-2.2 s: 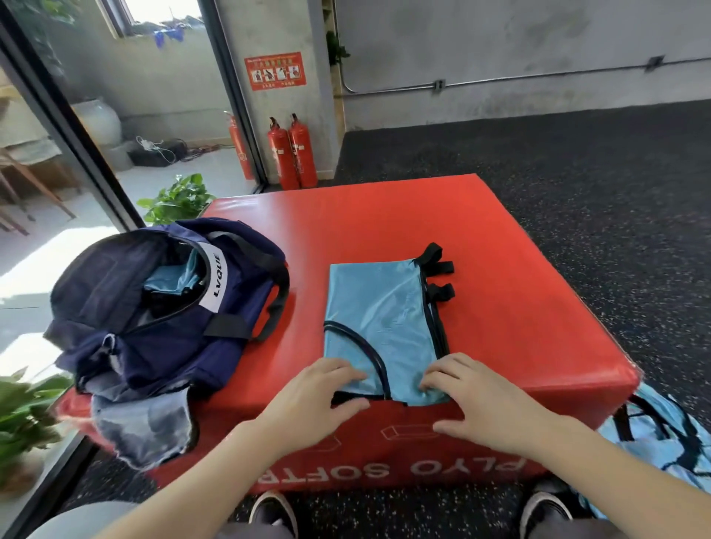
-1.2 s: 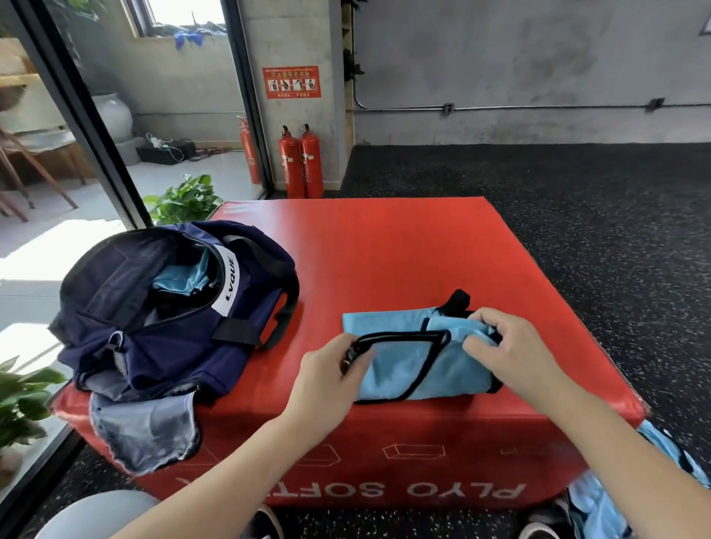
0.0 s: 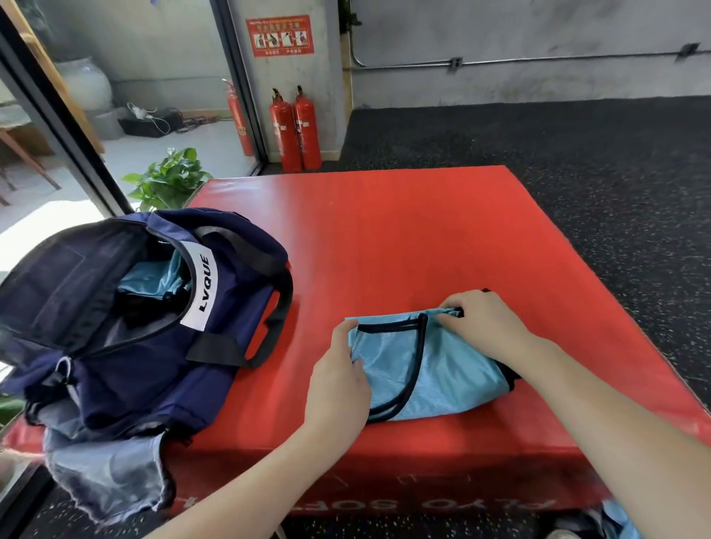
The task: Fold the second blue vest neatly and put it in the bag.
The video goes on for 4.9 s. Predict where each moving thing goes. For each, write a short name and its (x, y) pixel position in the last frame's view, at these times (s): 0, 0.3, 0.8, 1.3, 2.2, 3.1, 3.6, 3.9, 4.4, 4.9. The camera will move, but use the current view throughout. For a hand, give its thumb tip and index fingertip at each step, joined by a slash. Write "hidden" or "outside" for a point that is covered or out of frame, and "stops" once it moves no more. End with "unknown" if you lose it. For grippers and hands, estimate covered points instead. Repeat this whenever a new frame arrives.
light blue vest with black trim: (428, 366) (419, 366) (429, 347) (420, 338) (430, 376) (423, 371) (412, 364) (384, 395) (283, 364) (144, 337)
left hand: (352, 358)/(353, 316) (348, 347)/(348, 303) (382, 358)/(383, 348) (393, 381)/(405, 376) (400, 345)/(398, 353) (392, 366)/(376, 388) (398, 357)/(407, 342) (357, 367)/(373, 365) (251, 348)/(259, 331) (137, 348)/(127, 305)
right hand: (435, 312)/(435, 318) (435, 315)/(434, 304) (444, 361)/(455, 364) (427, 407)/(430, 394) (461, 345)/(464, 338) (441, 352)/(462, 346) (420, 377)/(411, 354) (391, 391)/(382, 373) (344, 362)/(354, 326) (195, 338)/(193, 317)

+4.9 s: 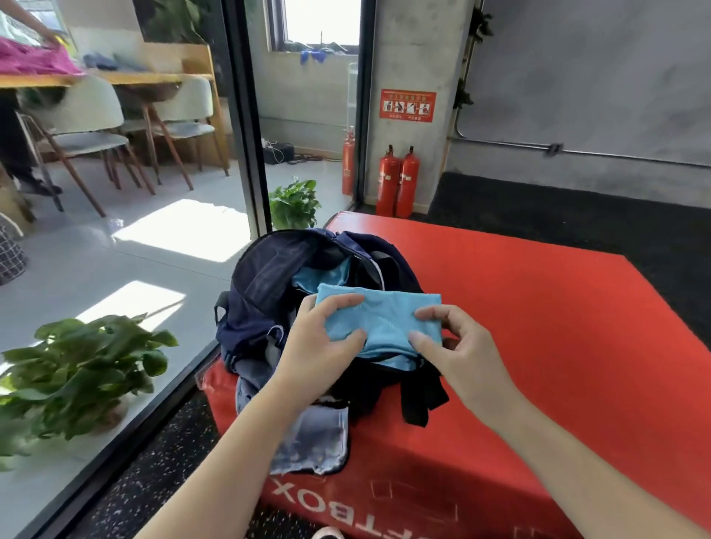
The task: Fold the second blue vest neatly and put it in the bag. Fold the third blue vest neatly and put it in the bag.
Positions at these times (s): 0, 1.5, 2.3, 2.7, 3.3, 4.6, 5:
light blue vest with black trim: (380, 326) (335, 279) stops
left hand: (363, 332)/(365, 298) (321, 286)/(323, 270) (346, 289)/(330, 275) (496, 336)/(489, 311) outside outside outside
right hand: (412, 337)/(416, 320) (350, 287)/(353, 272) (366, 313)/(374, 290) (577, 400)/(577, 374) outside outside outside

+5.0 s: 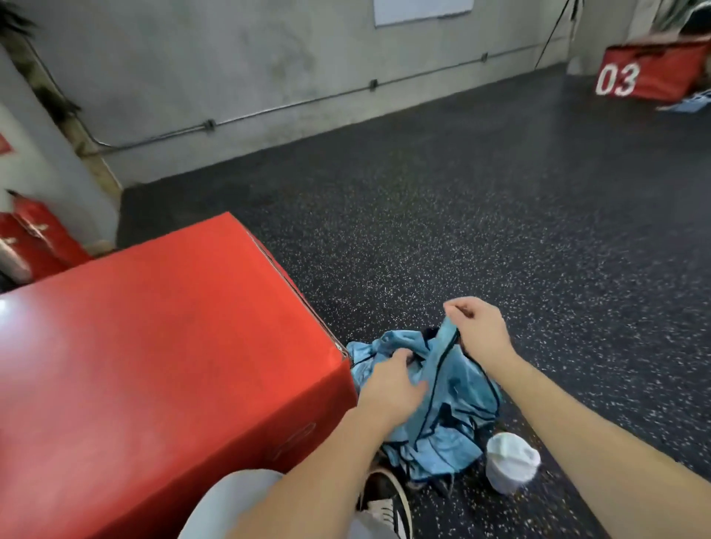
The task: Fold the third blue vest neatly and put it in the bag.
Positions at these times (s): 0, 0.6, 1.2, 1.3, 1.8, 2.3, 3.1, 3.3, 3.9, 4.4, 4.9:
light blue vest with black trim: (439, 389) (313, 344) outside outside outside (71, 394) (120, 411) (120, 411) (126, 412) (100, 418) (121, 418)
left hand: (428, 379)/(413, 356) (267, 226)/(253, 251) outside outside unknown
right hand: (450, 307)/(442, 307) (234, 57)/(222, 55) outside outside outside (174, 293)/(158, 291) (178, 348)/(174, 346) (183, 322)/(178, 323) (175, 300)/(173, 298) (161, 308)/(185, 311) (189, 332)/(175, 325)

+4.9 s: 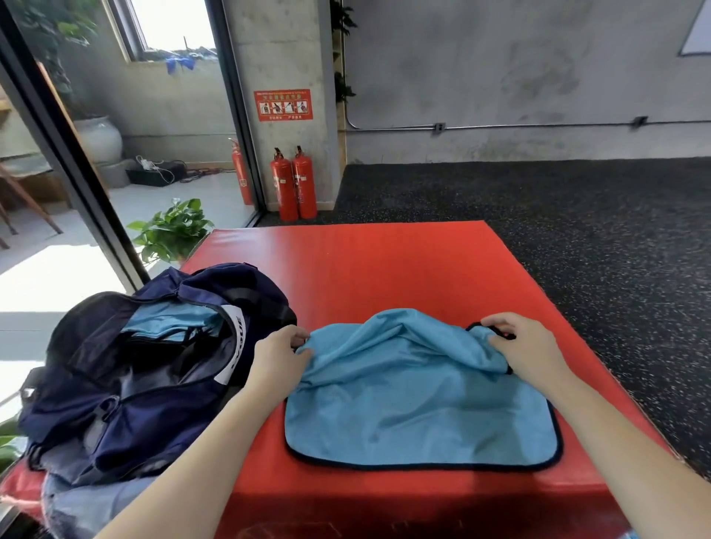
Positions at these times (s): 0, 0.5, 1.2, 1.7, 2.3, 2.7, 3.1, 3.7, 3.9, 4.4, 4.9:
light blue vest with black trim: (417, 391) (420, 394) (421, 399) (422, 400) (416, 401) (415, 400) (414, 393) (419, 395) (446, 375) hidden hidden
left hand: (306, 350)/(309, 336) (301, 330)/(299, 323) (368, 365)/(373, 342) (353, 369)/(360, 364) (347, 459)/(352, 445) (366, 468)/(351, 447) (340, 442)/(350, 441) (280, 382)/(302, 377) (252, 276)/(283, 271) unknown
right hand: (488, 340)/(480, 327) (531, 318)/(545, 327) (477, 372)/(477, 362) (503, 372)/(502, 372) (516, 472)/(500, 454) (514, 461)/(517, 467) (525, 447)/(513, 445) (552, 402)/(561, 403) (624, 303)/(605, 300) unknown

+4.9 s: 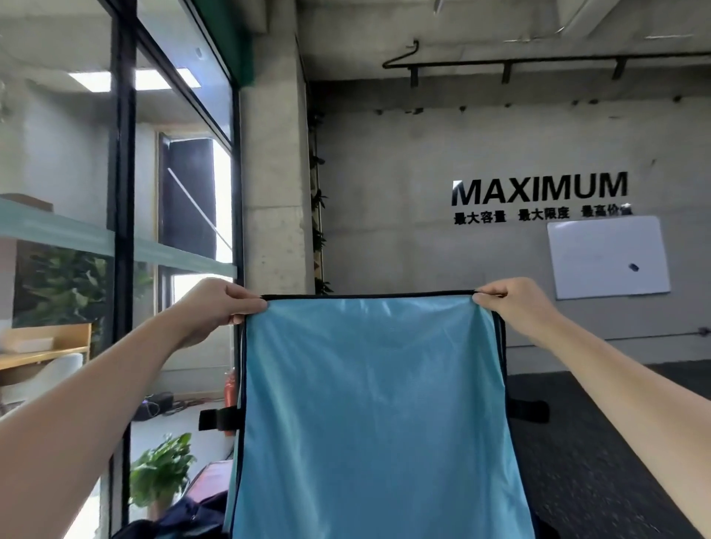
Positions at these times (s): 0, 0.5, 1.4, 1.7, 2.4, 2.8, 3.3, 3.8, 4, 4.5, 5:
light blue vest with black trim: (375, 428) (363, 474) (348, 368) (344, 385) outside outside outside outside outside outside outside
left hand: (266, 309)/(262, 313) (283, 394)/(276, 397) (294, 317)/(290, 323) (277, 370)/(275, 365) outside outside/(306, 534) outside (305, 515)/(306, 518) outside (301, 523)/(298, 527) outside
right hand: (474, 297)/(471, 294) (437, 384)/(434, 379) (412, 318)/(412, 316) (415, 363)/(415, 359) outside (478, 531)/(467, 526) outside (442, 508)/(444, 509) outside (452, 507)/(450, 505) (449, 538)/outside

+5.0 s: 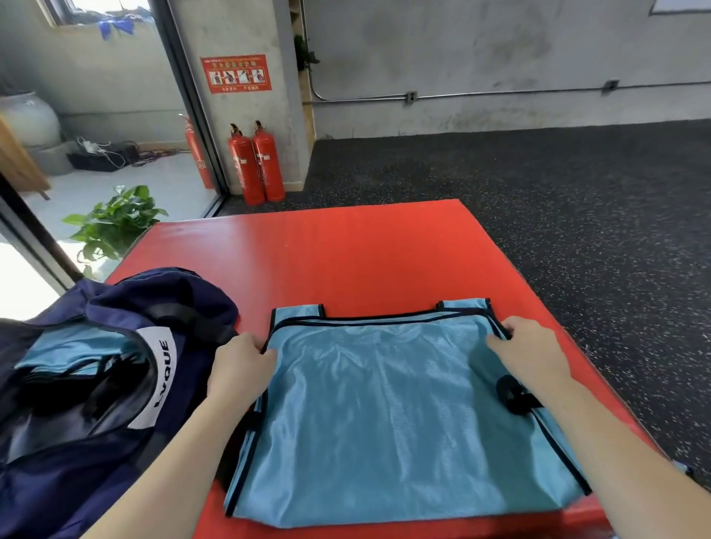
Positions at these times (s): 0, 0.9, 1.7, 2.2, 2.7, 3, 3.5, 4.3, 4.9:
light blue vest with black trim: (394, 413) (390, 399) (393, 397) (397, 406) (422, 378) (436, 356) (428, 364) (392, 400) (390, 401)
left hand: (266, 351)/(257, 364) (272, 341)/(267, 322) (294, 419)/(273, 395) (347, 506)/(311, 458) (342, 429)/(310, 388) (351, 358)/(330, 331) (350, 383)/(340, 339) outside outside
right hand: (489, 335)/(498, 345) (477, 326)/(481, 312) (494, 409)/(493, 372) (494, 468)/(485, 434) (543, 483)/(523, 457) (523, 470)/(524, 462) (442, 486)/(441, 482) (361, 477)/(344, 484) (337, 511)/(340, 506)

